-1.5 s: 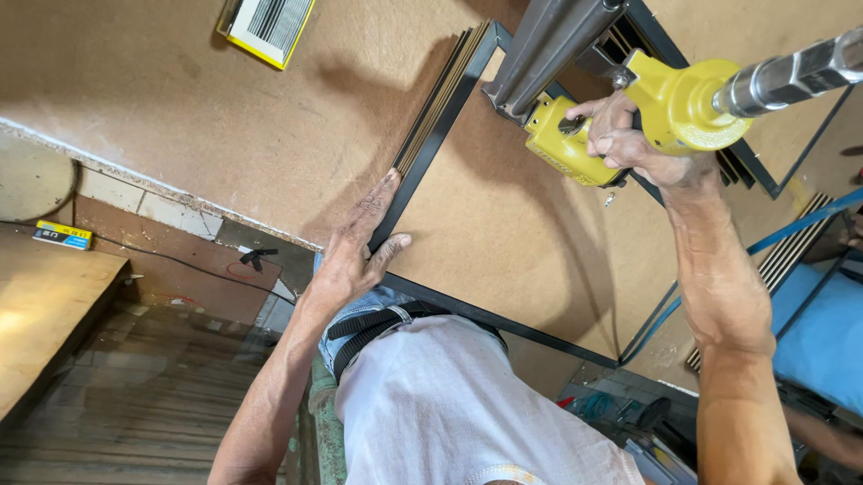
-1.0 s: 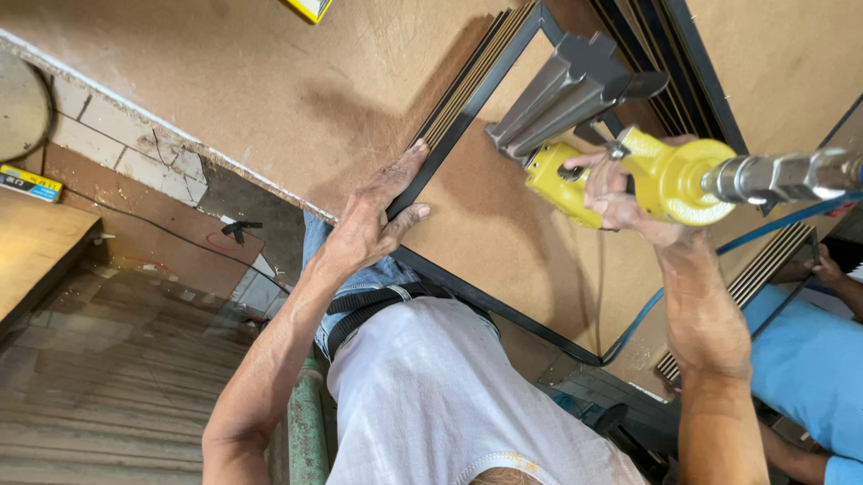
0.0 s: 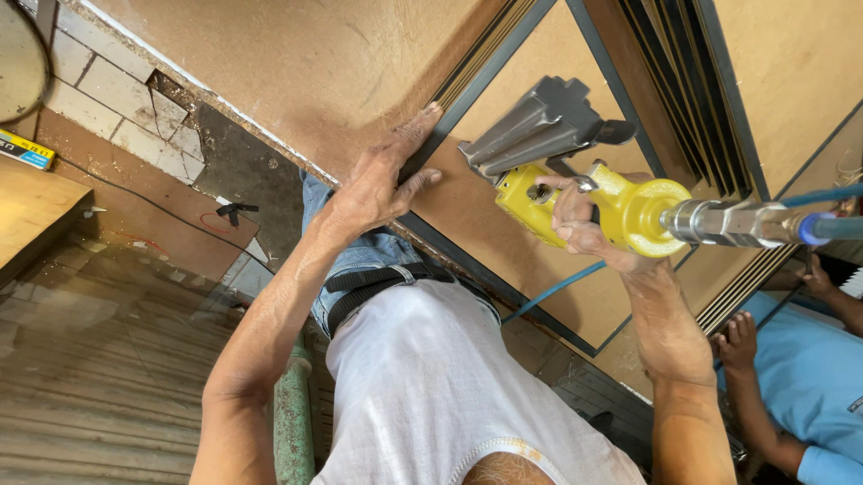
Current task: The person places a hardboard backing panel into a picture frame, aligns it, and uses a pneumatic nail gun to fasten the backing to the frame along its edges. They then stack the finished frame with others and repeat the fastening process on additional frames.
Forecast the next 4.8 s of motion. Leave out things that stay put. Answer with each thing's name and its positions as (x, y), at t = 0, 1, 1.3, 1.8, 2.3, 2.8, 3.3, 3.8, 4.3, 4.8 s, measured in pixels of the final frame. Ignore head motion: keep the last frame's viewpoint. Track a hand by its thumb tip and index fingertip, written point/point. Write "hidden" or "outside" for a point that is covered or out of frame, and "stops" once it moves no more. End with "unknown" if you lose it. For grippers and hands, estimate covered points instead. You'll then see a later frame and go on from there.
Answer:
yellow pneumatic nail gun: (577, 186) (675, 164) (692, 121) (692, 184) (576, 280) (582, 279) (615, 333) (611, 338) (652, 376) (649, 359)
black picture frame with hardboard backing: (553, 182) (546, 184) (540, 182) (536, 171) (531, 151) (530, 142) (548, 199) (551, 204) (593, 250) (589, 248)
left hand: (442, 177)/(440, 107) (429, 268)/(456, 158) (434, 205)/(468, 165) (428, 261)/(471, 170) (435, 265)/(476, 166) (438, 263)/(478, 163) (473, 262)/(510, 215) (455, 267)/(503, 210) (504, 303)/(547, 256) (499, 323)/(546, 254)
right hand: (564, 227)/(585, 236) (671, 187)/(678, 188) (679, 154)/(690, 152) (674, 225)/(680, 221) (605, 337)/(608, 311) (607, 327)/(615, 304) (633, 375)/(640, 357) (650, 366)/(642, 355) (673, 408)/(667, 387) (670, 400)/(674, 383)

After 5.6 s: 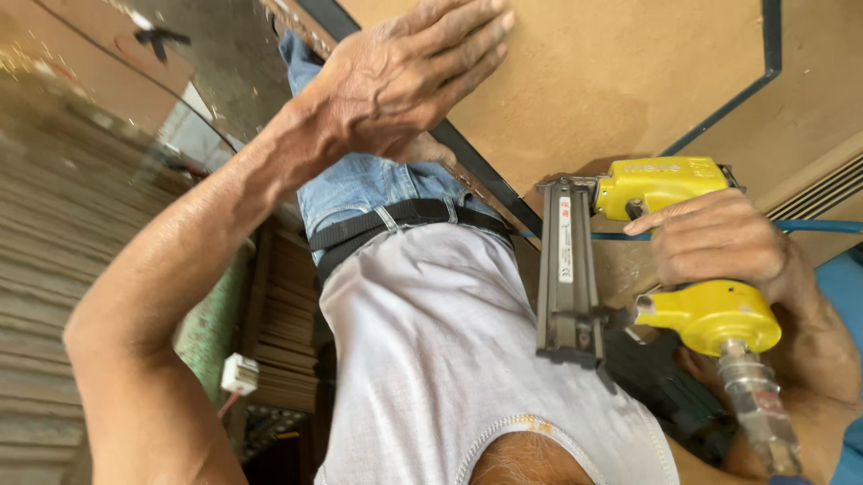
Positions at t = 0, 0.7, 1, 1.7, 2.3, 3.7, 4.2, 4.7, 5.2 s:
yellow pneumatic nail gun: (647, 249) (656, 236) (633, 228) (612, 247) (602, 235) (601, 235) (615, 276) (598, 172) (574, 226)
black picture frame with hardboard backing: (593, 40) outside outside hidden outside outside stops
left hand: (441, 153)/(497, 44) (437, 146)/(479, 137) outside unknown
right hand: (651, 330)/(676, 298) (650, 231)/(669, 248) (625, 218)/(634, 229) (607, 245)/(612, 251) (595, 234)/(599, 241) (594, 233)/(604, 238) (604, 308)/(606, 304) (584, 221)/(603, 207) (561, 208)/(580, 211)

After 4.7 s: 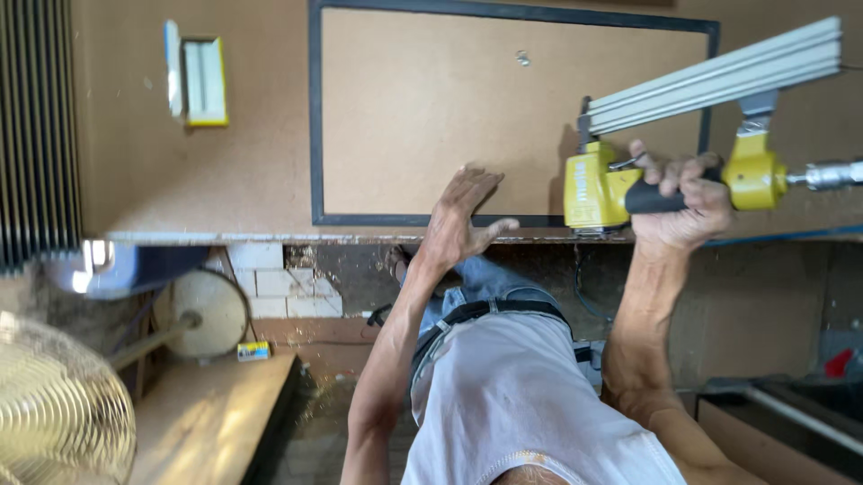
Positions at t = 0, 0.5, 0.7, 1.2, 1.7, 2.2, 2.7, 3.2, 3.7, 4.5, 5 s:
yellow pneumatic nail gun: (667, 162) (688, 200) (672, 168) (667, 159) (674, 163) (666, 64) (672, 57) (689, 137) (717, 138) (749, 74) (699, 72)
black picture frame with hardboard backing: (506, 119) (506, 119) (506, 119) (506, 119) (506, 119) (506, 119) (506, 119) (506, 119) (477, 143) stops
left hand: (514, 229)/(496, 176) (573, 232)/(595, 169) (559, 206)/(570, 161) (560, 193)/(560, 148) (560, 195)/(558, 157) (573, 114)/(569, 68) (563, 101)/(558, 66) (537, 131)/(544, 67) (495, 52)/(473, 36) (503, 65)/(480, 51) (510, 60)/(486, 43)
right hand: (695, 192)/(697, 174) (663, 199)/(679, 190) (631, 162)/(645, 156) (626, 150)/(657, 144) (635, 155)/(654, 146) (622, 54)/(673, 44) (634, 43)/(669, 30) (641, 171)/(662, 135) (715, 149)/(734, 145) (764, 75)/(778, 63) (702, 97)/(724, 76)

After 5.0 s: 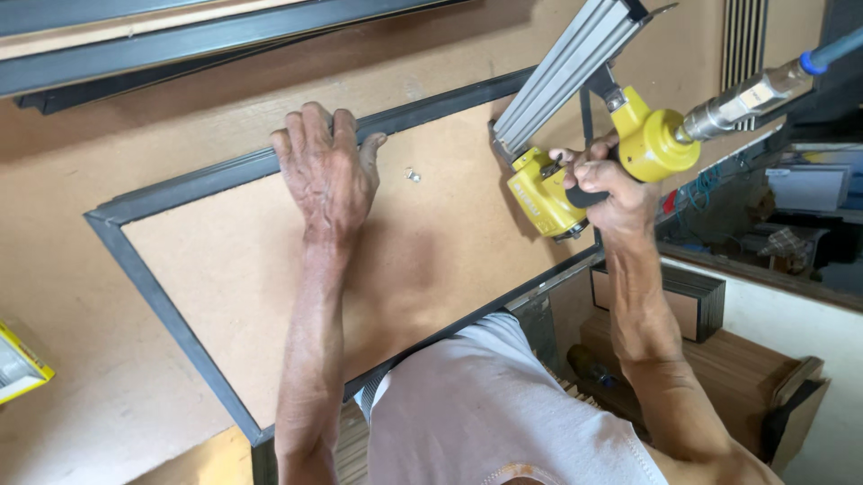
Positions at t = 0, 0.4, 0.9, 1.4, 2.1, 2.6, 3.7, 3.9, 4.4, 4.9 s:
yellow pneumatic nail gun: (587, 141) (521, 147) (517, 144) (416, 171) (379, 169) (378, 173) (366, 162) (364, 153) (247, 98) (217, 98)
black picture frame with hardboard backing: (378, 242) (378, 238) (388, 235) (383, 240) (376, 233) (386, 233) (330, 252) (330, 252) (349, 211) (360, 198)
left hand: (382, 140)/(347, 128) (388, 131)/(362, 118) (394, 123)/(365, 108) (251, 156)/(211, 144) (246, 151)/(233, 131) (245, 149)/(236, 131) outside outside (255, 346)/(190, 345) (277, 335)/(231, 321)
right hand: (595, 171)/(609, 144) (532, 171)/(546, 141) (534, 169)/(550, 134) (438, 199)/(446, 166) (405, 200)/(409, 166) (402, 201)/(408, 169) (389, 177)/(394, 161) (388, 160)/(384, 142) (280, 108)/(299, 106) (259, 107)/(261, 102)

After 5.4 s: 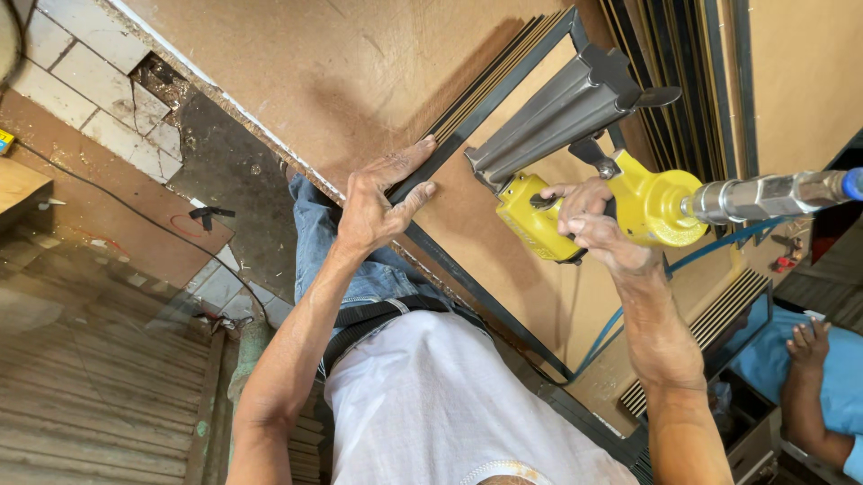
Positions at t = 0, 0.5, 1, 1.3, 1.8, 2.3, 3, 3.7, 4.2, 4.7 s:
yellow pneumatic nail gun: (587, 182) (582, 190) (568, 308) (561, 299) (575, 312) (588, 351) (604, 361) (624, 388) (618, 388) (626, 354)
black picture frame with hardboard backing: (539, 202) (533, 203) (531, 200) (531, 190) (531, 195) (549, 237) (548, 238) (588, 295) (588, 299) (539, 258)
left hand: (435, 190)/(430, 147) (438, 183)/(434, 137) (429, 279)/(467, 197) (429, 252)/(462, 200) (426, 271)/(459, 200) (453, 306)/(497, 245) (463, 288)/(499, 249) (481, 303)/(521, 276) (478, 290)/(506, 277) (454, 258)/(456, 252)
right hand: (586, 224)/(595, 216) (572, 234)/(590, 235) (569, 354)/(587, 333) (576, 352)/(578, 330) (593, 355)/(601, 336) (606, 389)/(608, 372) (615, 401)/(611, 380) (651, 428)/(646, 404) (626, 414)/(638, 402) (620, 364)/(625, 363)

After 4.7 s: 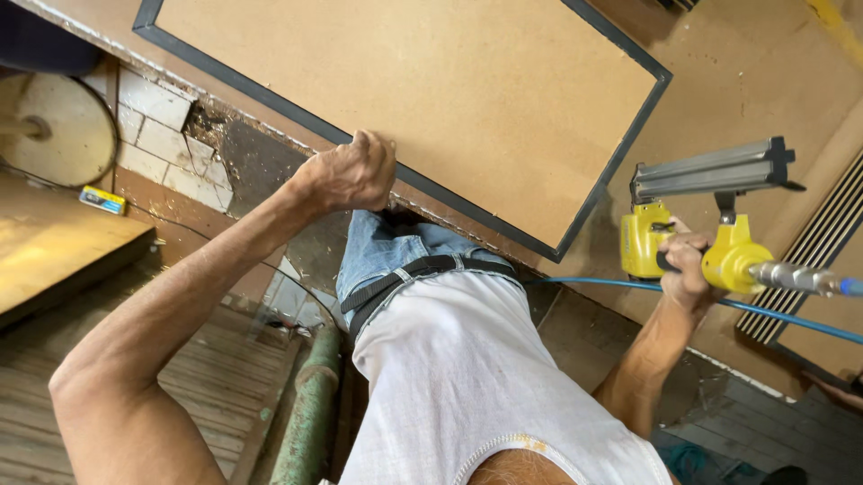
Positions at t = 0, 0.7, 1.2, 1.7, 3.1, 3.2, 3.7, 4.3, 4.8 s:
yellow pneumatic nail gun: (688, 229) (635, 248) (631, 266) (636, 268) (623, 299) (626, 315) (579, 217) (571, 202) (576, 209)
black picture frame with hardboard backing: (418, 81) hidden hidden hidden outside stops
right hand: (683, 246)/(691, 243) (631, 255)/(651, 251) (636, 268)/(650, 274) (643, 265)/(644, 270) (650, 313)/(645, 321) (651, 337)/(643, 343) (560, 181)/(570, 188) (536, 165)/(570, 184) (540, 172)/(581, 183)

